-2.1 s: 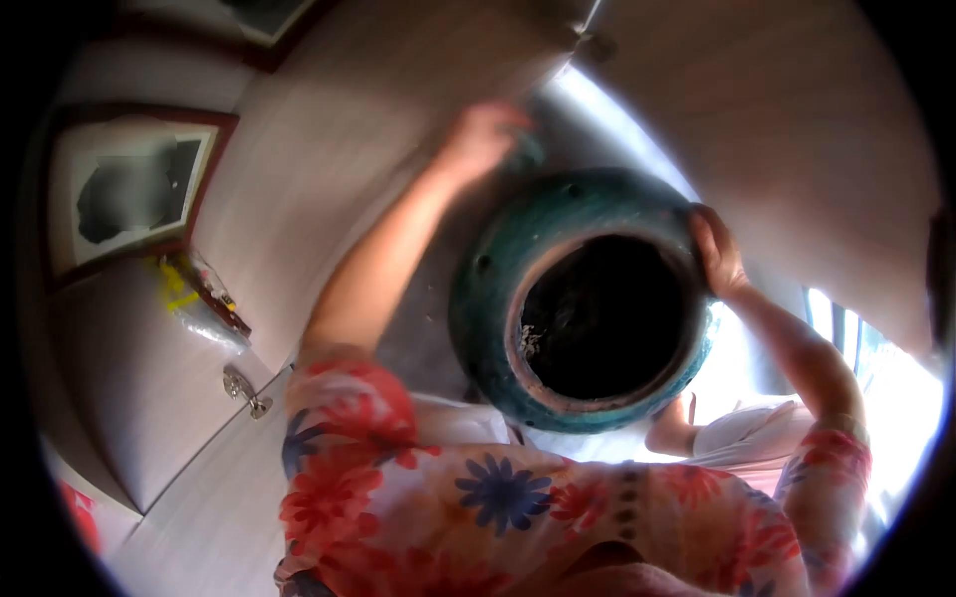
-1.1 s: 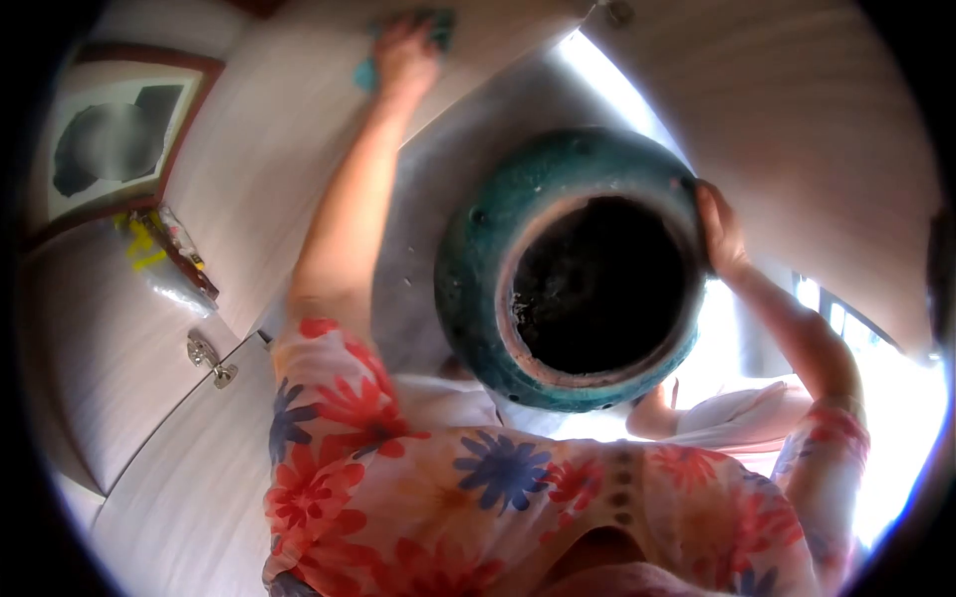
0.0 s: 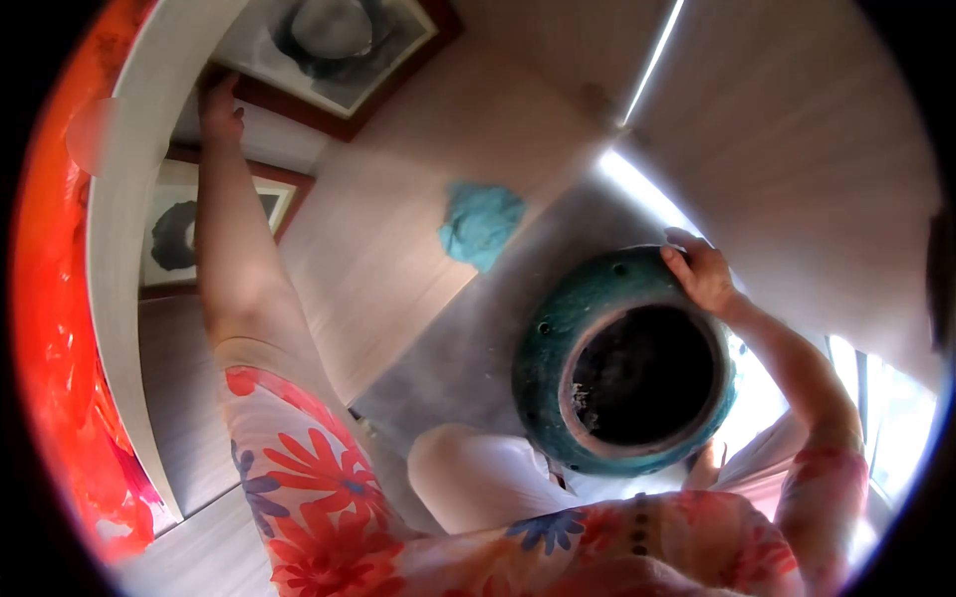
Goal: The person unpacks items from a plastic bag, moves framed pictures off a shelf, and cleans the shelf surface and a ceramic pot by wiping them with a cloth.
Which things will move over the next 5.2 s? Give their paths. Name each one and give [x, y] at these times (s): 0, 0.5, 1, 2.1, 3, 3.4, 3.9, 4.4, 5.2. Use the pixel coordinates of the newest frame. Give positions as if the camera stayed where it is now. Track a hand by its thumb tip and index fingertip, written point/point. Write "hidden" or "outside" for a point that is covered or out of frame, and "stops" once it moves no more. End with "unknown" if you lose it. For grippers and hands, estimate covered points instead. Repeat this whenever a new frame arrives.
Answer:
teal cleaning cloth: [481, 224] [481, 224] [481, 224] [481, 224] [487, 216] [419, 127] [352, 135] [350, 136] [386, 123]
wood-framed portrait photo: [332, 39] [326, 58] [269, 164] [223, 219] [231, 224] stops
left hand: [238, 67]/[221, 77] [232, 71]/[233, 90] [204, 251]/[169, 238] [157, 288]/[164, 285] [483, 245]/[466, 219] [422, 138]/[410, 143] [364, 116]/[345, 123] [380, 121]/[366, 120] [385, 89]/[374, 90]
right hand: [666, 250]/[673, 231] [662, 249]/[672, 231] [661, 251]/[671, 232] [660, 250]/[671, 233] [671, 252]/[671, 236] [672, 249]/[673, 236] [672, 265]/[676, 251] [671, 259]/[675, 247] [666, 255]/[671, 245]

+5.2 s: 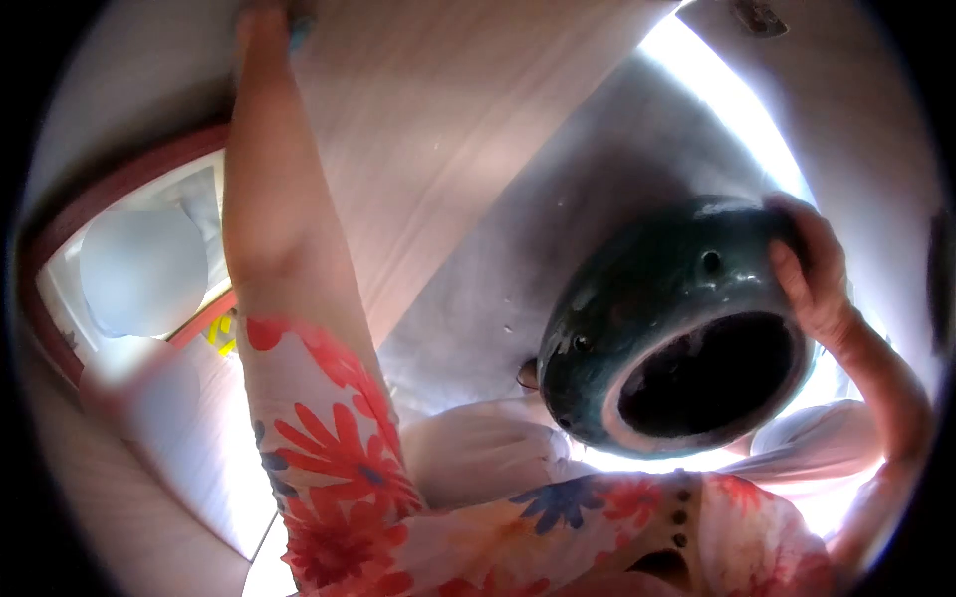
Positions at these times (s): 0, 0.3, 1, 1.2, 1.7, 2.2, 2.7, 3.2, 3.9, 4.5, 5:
teal cleaning cloth: [296, 30] [312, 3] outside outside [551, 17] [458, 97] [573, 236] [574, 219] [481, 183] [375, 154] [334, 167]

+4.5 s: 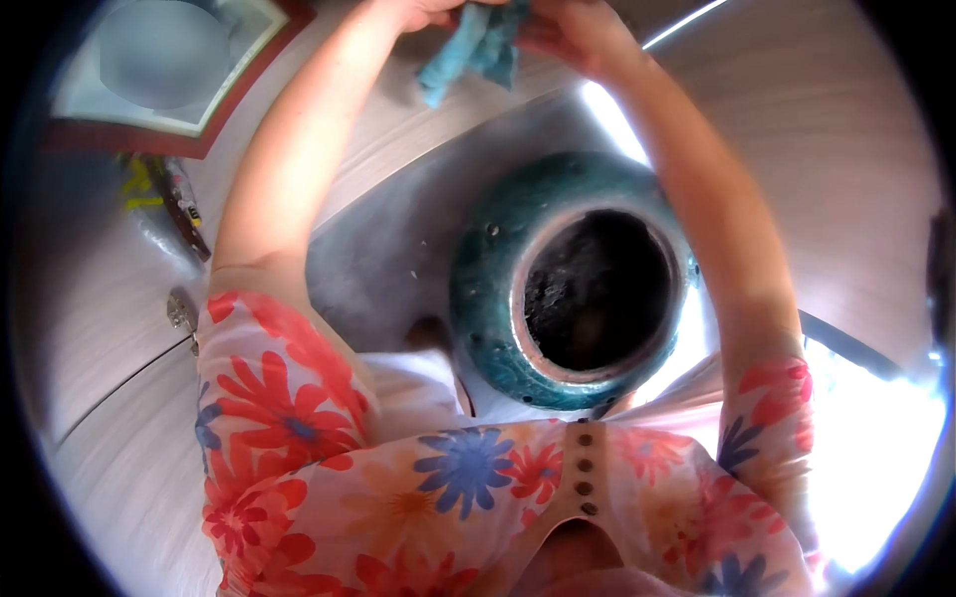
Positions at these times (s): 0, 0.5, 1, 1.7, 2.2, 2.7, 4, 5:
teal cleaning cloth: [475, 48] [371, 76] [474, 92] [346, 10] outside outside outside outside
left hand: [497, 1]/outside [338, 43]/[332, 31] [495, 105]/[492, 73] outside outside outside outside outside
right hand: [533, 9]/[525, 1] [655, 131]/[653, 126] [678, 184]/[668, 190] [677, 190]/[664, 196] [674, 199]/[664, 203] [672, 195]/[660, 203] [674, 191]/[669, 193] [677, 188]/[672, 187]

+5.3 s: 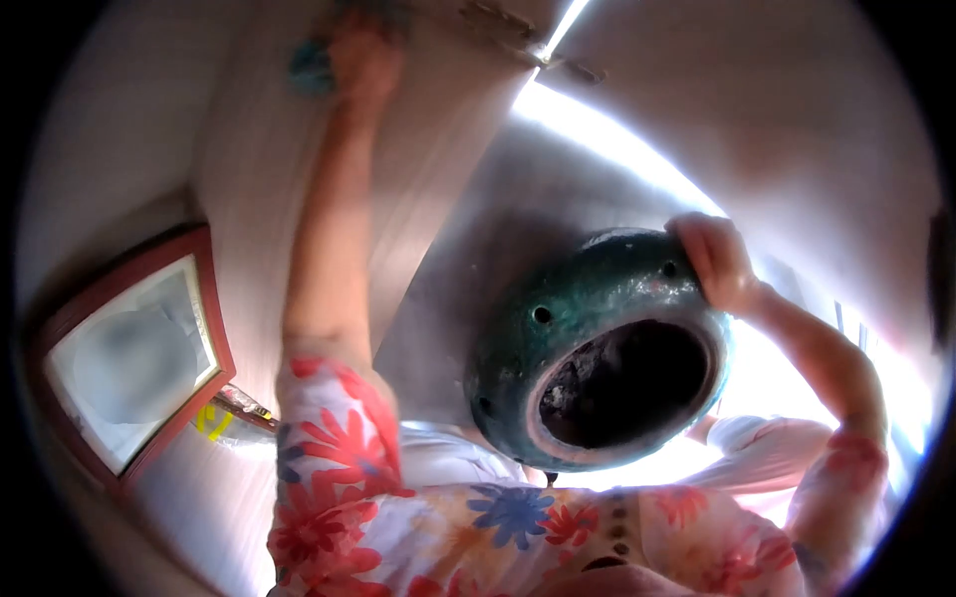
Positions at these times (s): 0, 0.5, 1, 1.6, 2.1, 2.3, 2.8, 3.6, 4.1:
teal cleaning cloth: [332, 57] [452, 77] [280, 29] [260, 85] [301, 54] [331, 83] [402, 205] [353, 261] [356, 274]
left hand: [384, 27]/[370, 17] [491, 91]/[500, 65] [286, 3]/outside [250, 51]/[236, 64] [326, 11]/outside [403, 34]/[382, 14] [450, 221]/[462, 186] [383, 269]/[376, 238] [376, 277]/[369, 245]

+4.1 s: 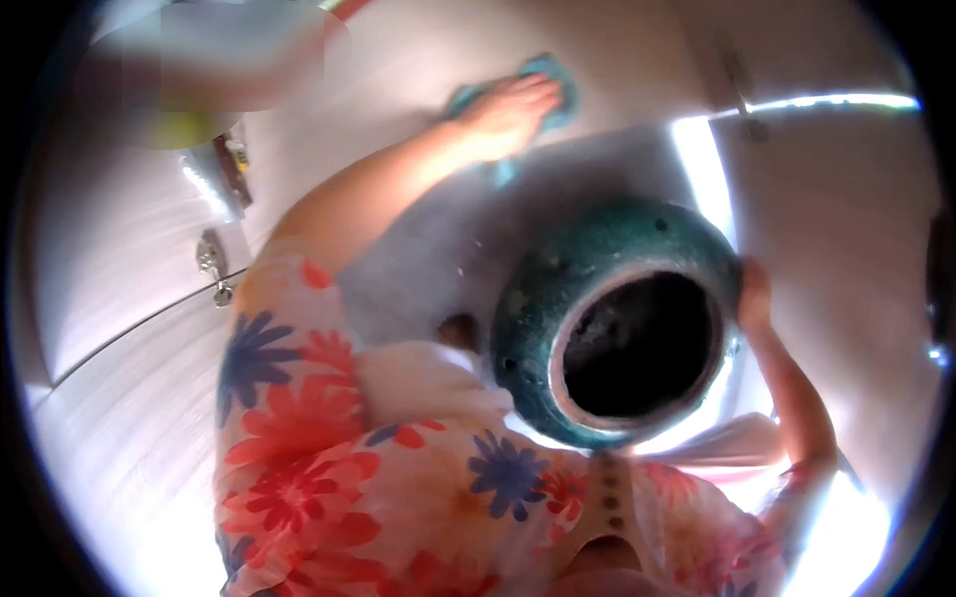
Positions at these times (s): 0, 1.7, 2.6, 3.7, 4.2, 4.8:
teal cleaning cloth: [520, 104] [325, 151] [294, 105] [417, 7] [369, 148] [369, 148]
wood-framed portrait photo: [224, 37] [224, 37] [224, 37] [224, 37] [245, 28] [225, 27]
left hand: [535, 119]/[552, 97] [327, 145]/[320, 120] [262, 83]/[252, 80] [392, 30]/[404, 2] [221, 92]/[201, 94] [221, 96]/[218, 90]
right hand: [745, 263]/[737, 264] [696, 491]/[683, 488] [706, 301]/[698, 253] [727, 296]/[725, 266] [742, 279]/[740, 256] [741, 259]/[740, 247]

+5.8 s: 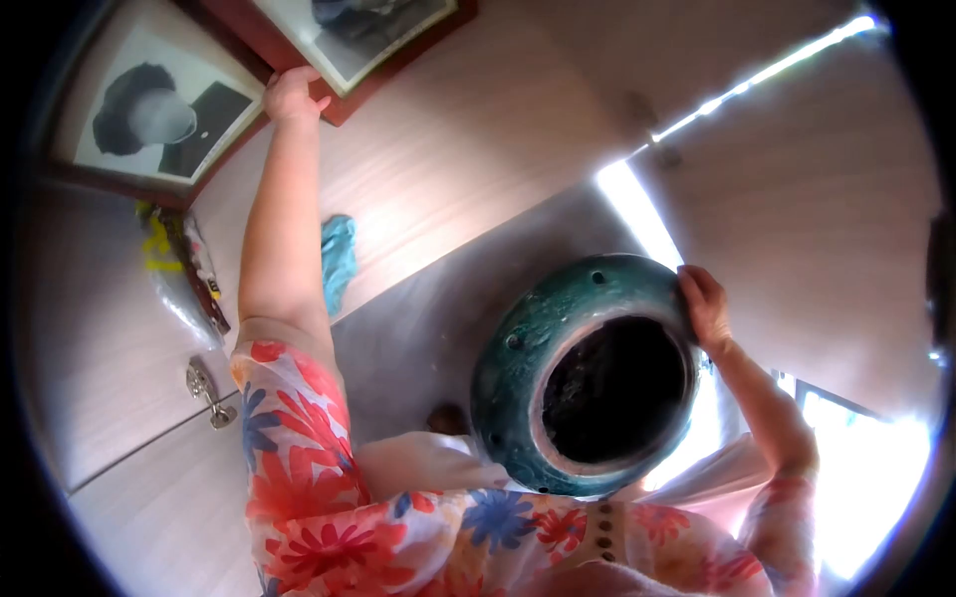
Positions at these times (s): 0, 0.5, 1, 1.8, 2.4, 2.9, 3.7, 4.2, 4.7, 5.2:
teal cleaning cloth: [336, 260] [336, 260] [336, 260] [336, 260] [336, 260] [325, 275] [324, 99] [463, 191] [265, 265] hidden
wood-framed portrait photo: [358, 27] [395, 5] [400, 1] [396, 9] outside [381, 31] [381, 31] hidden hidden hidden
left hand: [316, 70]/[292, 67] [336, 31]/[337, 26] [344, 6]/[314, 13] outside outside [335, 214]/[327, 186] [353, 89]/[337, 73] [469, 229]/[494, 201] [290, 274]/[279, 248] [483, 274]/[511, 264]

